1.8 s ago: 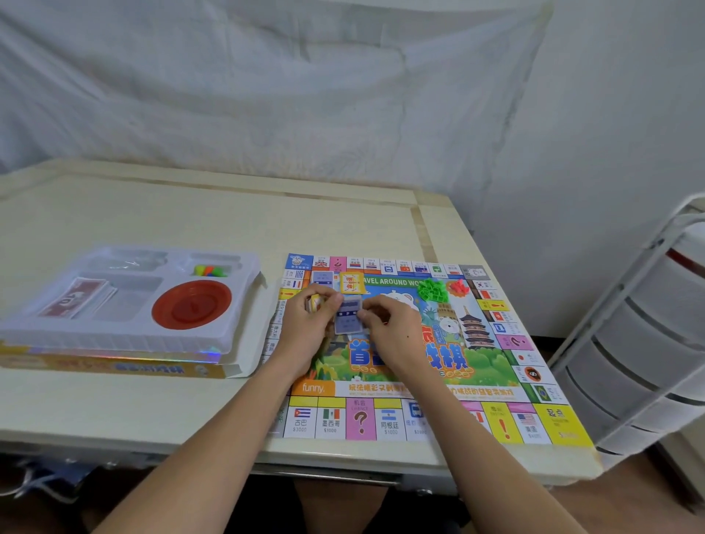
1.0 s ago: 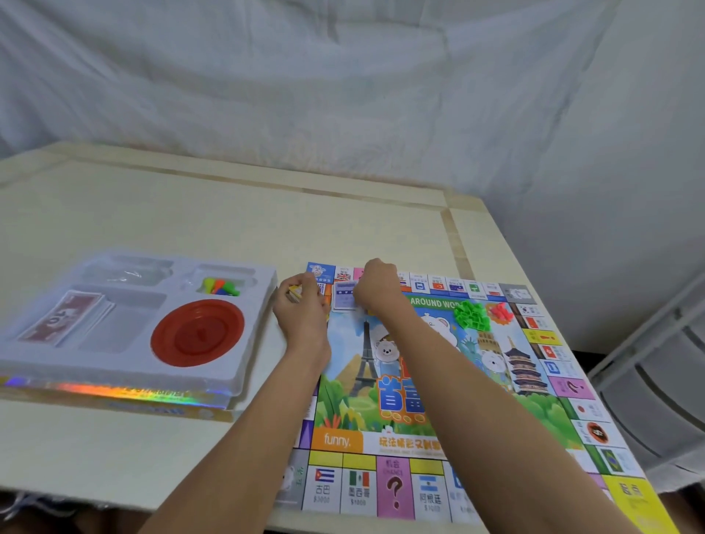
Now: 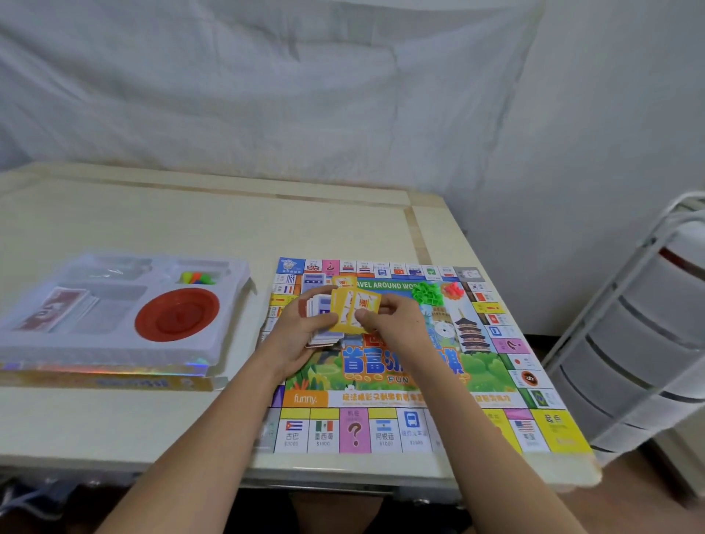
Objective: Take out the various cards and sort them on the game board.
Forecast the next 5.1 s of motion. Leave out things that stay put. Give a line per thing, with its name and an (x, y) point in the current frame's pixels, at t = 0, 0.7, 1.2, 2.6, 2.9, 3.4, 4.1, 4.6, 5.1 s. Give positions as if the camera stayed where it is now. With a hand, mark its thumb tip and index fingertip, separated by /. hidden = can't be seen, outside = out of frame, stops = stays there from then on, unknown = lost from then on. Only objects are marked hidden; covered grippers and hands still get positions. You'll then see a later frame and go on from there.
stack of mixed game cards: (322, 319) (313, 307) (314, 309) (322, 321) (321, 321) (310, 315) (312, 310) (284, 282) (280, 278)
yellow game cards: (356, 309) (349, 318) (346, 318) (346, 283) stops
blue property cards: hidden hidden hidden (343, 304) (354, 305) (364, 302) (343, 321) (314, 274) (307, 281)
left hand: (339, 320)/(339, 292) (333, 293)/(339, 291) (336, 297)/(340, 303) (332, 307)/(334, 288) (337, 321)/(337, 289) (324, 304)/(329, 283) (334, 304)/(337, 300) (279, 249)/(278, 251) (273, 267)/(280, 252)
right hand: (356, 312)/(362, 314) (354, 318)/(361, 332) (363, 315)/(360, 318) (340, 309)/(347, 296) (354, 311)/(358, 304) (362, 310)/(362, 301) (358, 317)/(357, 319) (330, 273)/(333, 276) (327, 272)/(323, 274)

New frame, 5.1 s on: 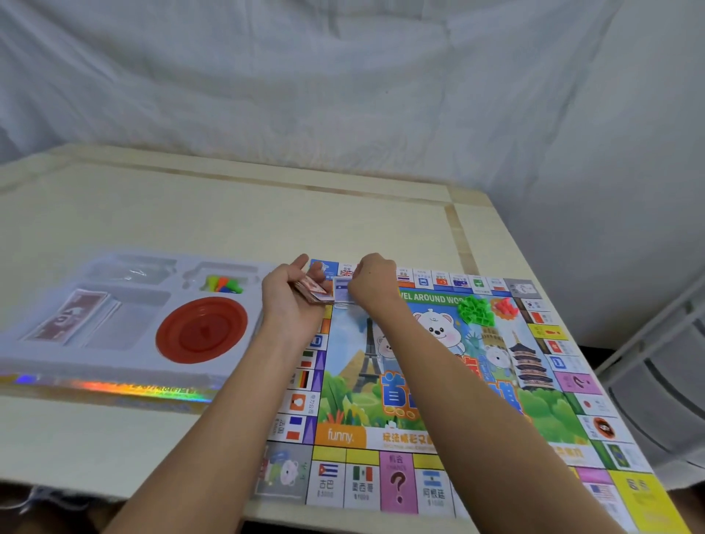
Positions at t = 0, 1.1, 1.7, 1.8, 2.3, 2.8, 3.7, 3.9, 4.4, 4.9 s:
stack of mixed game cards: (314, 288) (369, 291) (375, 304) (376, 314) (361, 335) (340, 318) (313, 283) (311, 286) (362, 321) (360, 335)
blue property cards: hidden (382, 282) (391, 298) (395, 309) (397, 331) (369, 342) (346, 288) stops
red game cards: hidden hidden hidden hidden hidden hidden hidden hidden (370, 322) (405, 339)
left hand: (307, 276)/(314, 259) (374, 286)/(370, 256) (384, 299)/(380, 272) (389, 309)/(383, 282) (370, 330)/(381, 297) (356, 310)/(367, 313) (303, 259)/(306, 251) (310, 261)/(315, 265) (364, 316)/(378, 303) (378, 345)/(376, 321)
right hand: (364, 281)/(360, 282) (440, 303)/(442, 313) (415, 275)/(409, 282) (395, 305)/(393, 303) (401, 328)/(398, 328) (385, 335)/(390, 362) (369, 279)/(368, 274) (367, 256)/(362, 259) (358, 349)/(373, 328) (406, 340)/(409, 333)

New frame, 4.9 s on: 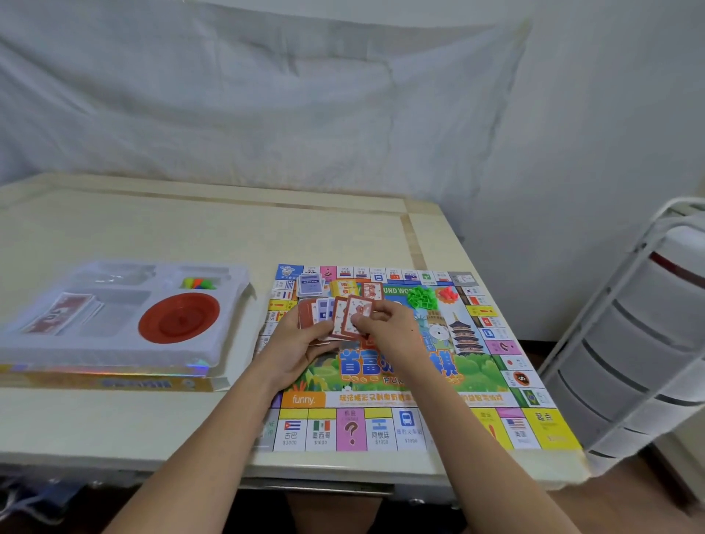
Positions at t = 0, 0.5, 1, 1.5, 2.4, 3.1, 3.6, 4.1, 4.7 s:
stack of mixed game cards: (317, 317) (327, 306) (320, 252) (324, 265) (301, 305) (257, 260) (299, 288) (319, 319) (315, 323)
red game cards: (354, 316) (356, 308) (377, 278) (369, 288) stops
blue property cards: (324, 310) (332, 300) (328, 250) (334, 264) (329, 306) (309, 286) stops
red game cards: hidden hidden hidden hidden hidden (255, 255) (304, 283) (349, 309) (351, 318)
left hand: (333, 325)/(331, 305) (347, 314)/(337, 293) (331, 257)/(323, 240) (337, 271)/(328, 258) (321, 313)/(313, 296) (267, 260)/(261, 246) (299, 291)/(304, 277) (332, 325)/(331, 305) (337, 323)/(334, 308)
right hand: (356, 318)/(359, 313) (371, 304)/(362, 311) (388, 274)/(391, 276) (374, 262)/(370, 264) (341, 301)/(338, 306) (321, 279)/(331, 275) (321, 269)/(322, 273) (350, 312)/(352, 313) (351, 315)/(351, 314)

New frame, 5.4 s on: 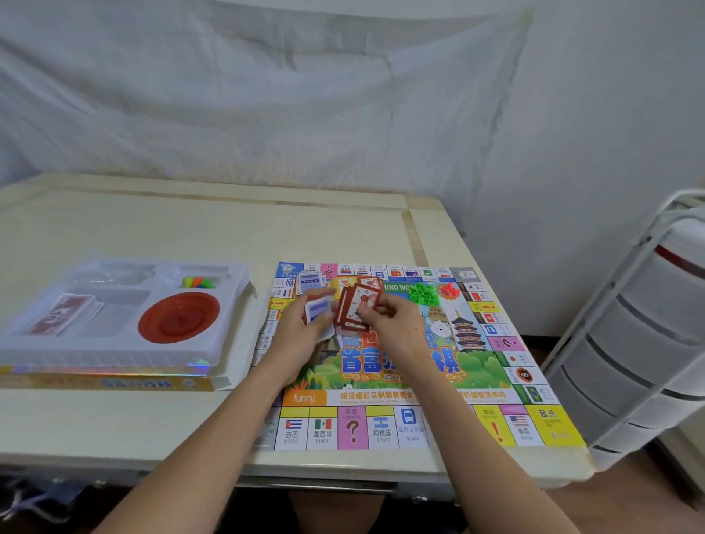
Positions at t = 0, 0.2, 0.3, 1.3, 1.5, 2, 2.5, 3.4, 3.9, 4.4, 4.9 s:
stack of mixed game cards: (318, 315) (315, 295) (322, 301) (318, 254) (319, 250) (324, 274) (323, 300) (300, 300) (268, 273) (267, 272) (297, 278)
red game cards: (358, 306) (353, 312) (350, 320) (378, 270) (372, 284) stops
blue property cards: (319, 314) hidden hidden hidden hidden (325, 275) (347, 301) (330, 319) (320, 291) (308, 282) (308, 282)
red game cards: hidden hidden hidden hidden hidden hidden hidden hidden hidden (267, 272) (310, 275)
left hand: (330, 310)/(336, 291) (328, 281)/(338, 275) (340, 288)/(344, 289) (332, 247)/(340, 249) (332, 246)/(340, 244) (326, 258)/(336, 252) (338, 297)/(344, 289) (315, 288)/(325, 282) (281, 270)/(286, 259) (260, 264)/(270, 251) (302, 275)/(304, 265)
right hand: (360, 305)/(362, 303) (357, 311)/(359, 312) (356, 320)/(353, 322) (391, 270)/(389, 271) (389, 277)/(392, 283) (390, 283)/(380, 284) (340, 298)/(348, 293) (345, 313)/(346, 331) (333, 285)/(333, 284) (328, 275)/(326, 272) (309, 277)/(321, 277)

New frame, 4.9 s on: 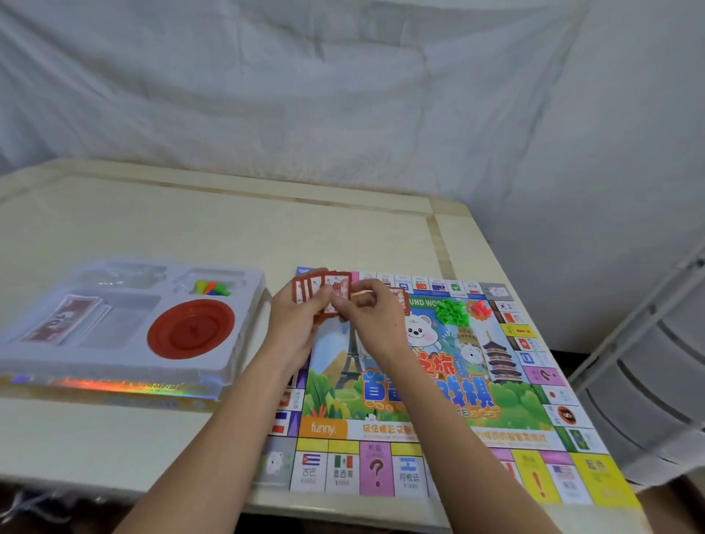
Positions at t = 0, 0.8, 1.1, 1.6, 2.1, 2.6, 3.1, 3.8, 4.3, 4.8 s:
red game cards: (336, 290) (396, 330) (390, 349) (400, 327) (405, 290) (396, 298) stops
left hand: (327, 289)/(329, 277) (371, 296)/(379, 323) (381, 319)/(386, 328) (394, 311)/(388, 294) (379, 315)/(386, 273) (367, 311)/(379, 279) (378, 304)/(389, 273) (381, 296)/(398, 267) (387, 301)/(396, 269) (381, 308)/(389, 270)
right hand: (335, 293)/(347, 292) (397, 334)/(396, 334) (401, 345)/(400, 368) (412, 320)/(414, 322) (417, 280)/(419, 283) (417, 295)/(413, 294) (396, 294)/(406, 291) (388, 316)/(402, 299) stops

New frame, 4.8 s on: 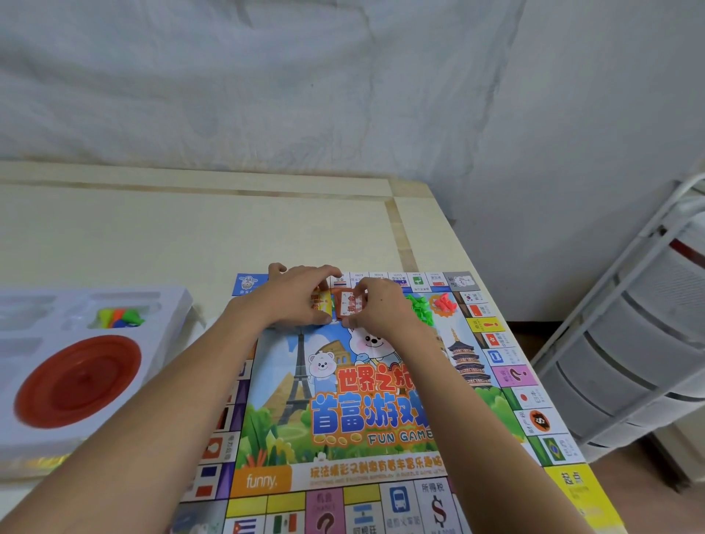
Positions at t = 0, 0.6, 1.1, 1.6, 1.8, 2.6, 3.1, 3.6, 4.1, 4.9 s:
stack of play money: outside outside outside outside outside outside outside (30, 314) (250, 318) (283, 355)
left hand: (332, 314)/(339, 270) (314, 320)/(334, 274) (282, 288)/(298, 257) (79, 353)/(109, 313) outside outside outside outside (228, 323)/(228, 328) (282, 340)/(285, 329)
right hand: (339, 324)/(355, 295) (338, 322)/(354, 296) (333, 311)/(341, 280) (178, 343)/(166, 320) (108, 353)/(85, 337) outside outside outside (247, 359)/(248, 369) (270, 404)/(283, 377)

